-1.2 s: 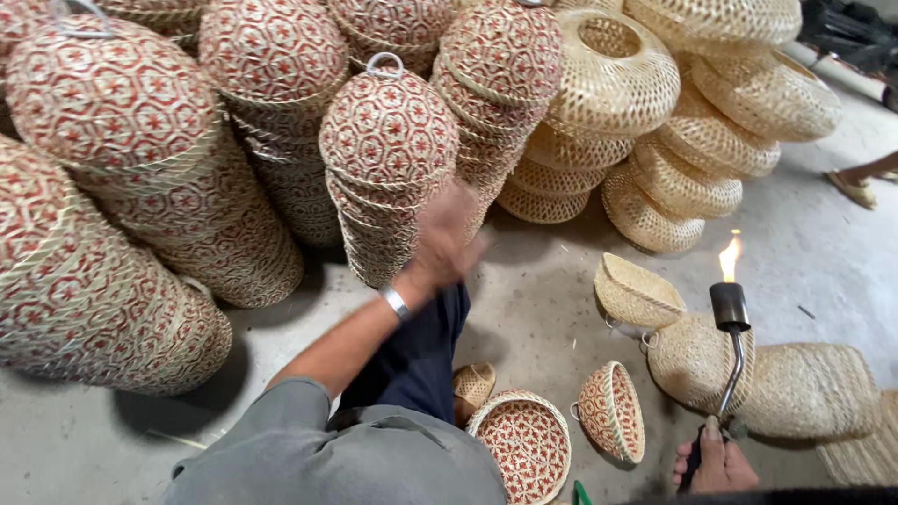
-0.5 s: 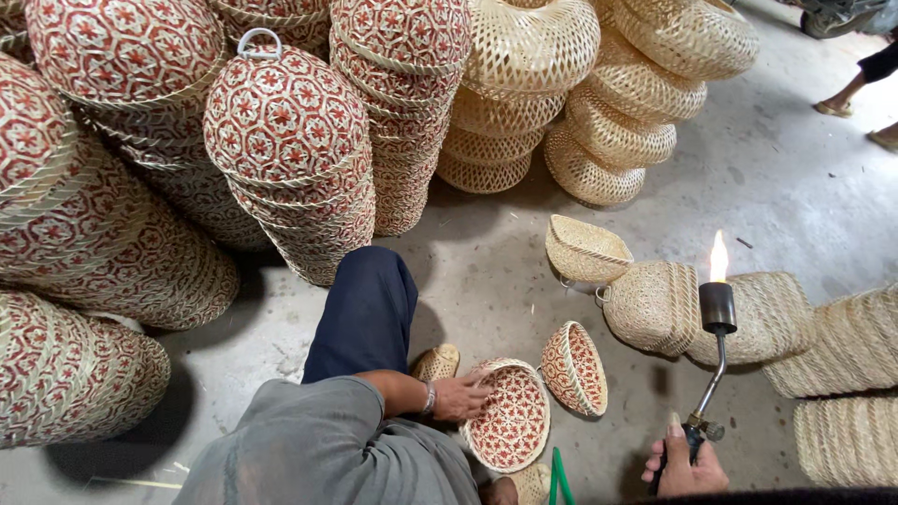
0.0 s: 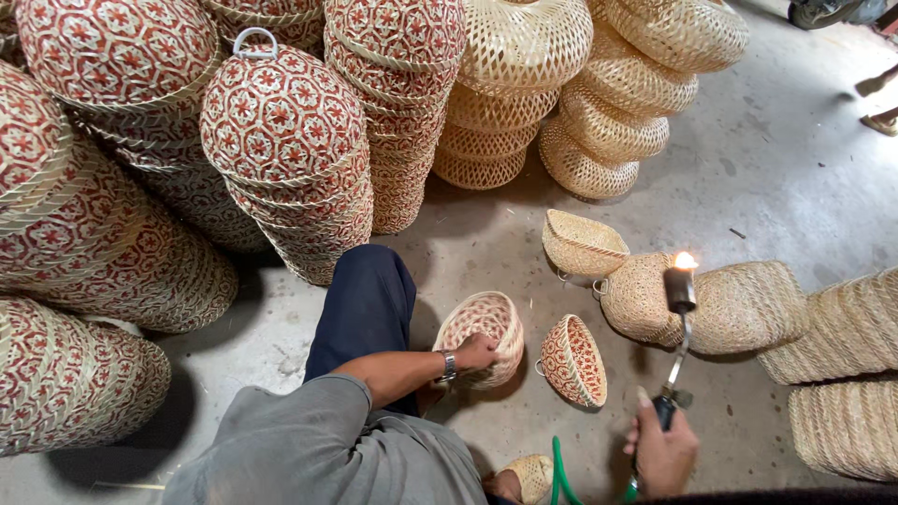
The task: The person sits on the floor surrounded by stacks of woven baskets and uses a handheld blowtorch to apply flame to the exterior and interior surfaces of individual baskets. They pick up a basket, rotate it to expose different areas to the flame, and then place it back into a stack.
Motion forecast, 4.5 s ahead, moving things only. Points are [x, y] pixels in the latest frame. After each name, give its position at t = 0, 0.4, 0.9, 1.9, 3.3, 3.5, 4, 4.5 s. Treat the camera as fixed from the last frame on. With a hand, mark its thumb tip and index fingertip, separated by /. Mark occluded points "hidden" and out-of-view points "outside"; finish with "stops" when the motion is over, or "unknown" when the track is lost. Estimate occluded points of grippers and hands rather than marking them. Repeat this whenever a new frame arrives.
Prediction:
handheld gas blowtorch: [675, 368] [601, 320] [570, 344] [626, 333] [635, 334] [650, 338] [662, 310] [630, 304]
red-patterned woven basket with loop: [478, 337] [527, 364] [502, 374] [564, 228] [561, 184] [570, 194] [578, 213] [561, 210]
red-patterned woven basket: [488, 368] [538, 396] [506, 395] [549, 346] stops
left hand: [514, 357]/[488, 359] [543, 339]/[533, 354] [528, 347]/[526, 365] [529, 188]/[514, 210] [490, 151]/[506, 144] [506, 141]/[520, 146] [542, 174]/[531, 196] [525, 191]/[540, 191]
right hand: [643, 398]/[642, 413] [554, 345]/[593, 354] [531, 363]/[571, 371] [632, 397]/[623, 408] [639, 386]/[629, 410] [656, 386]/[646, 409] [668, 356]/[660, 378] [643, 351]/[647, 364]

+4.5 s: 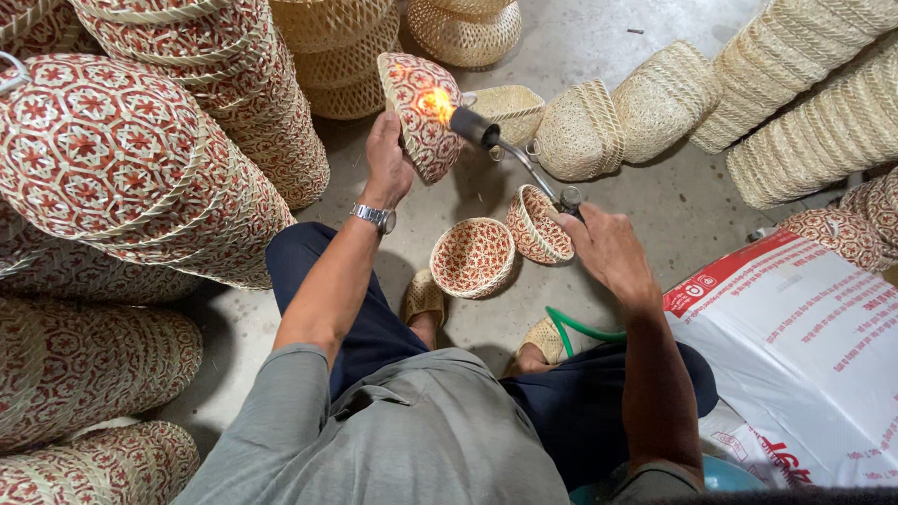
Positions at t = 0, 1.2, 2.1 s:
handheld gas blowtorch: [535, 174] [567, 180] [563, 185]
red-patterned woven basket with loop: [422, 115] [419, 81] [410, 78]
left hand: [389, 112]/[405, 104] [344, 92]/[361, 83] [340, 100]/[352, 78]
right hand: [563, 213]/[575, 221] [591, 222]/[597, 250] [590, 224]/[587, 245]

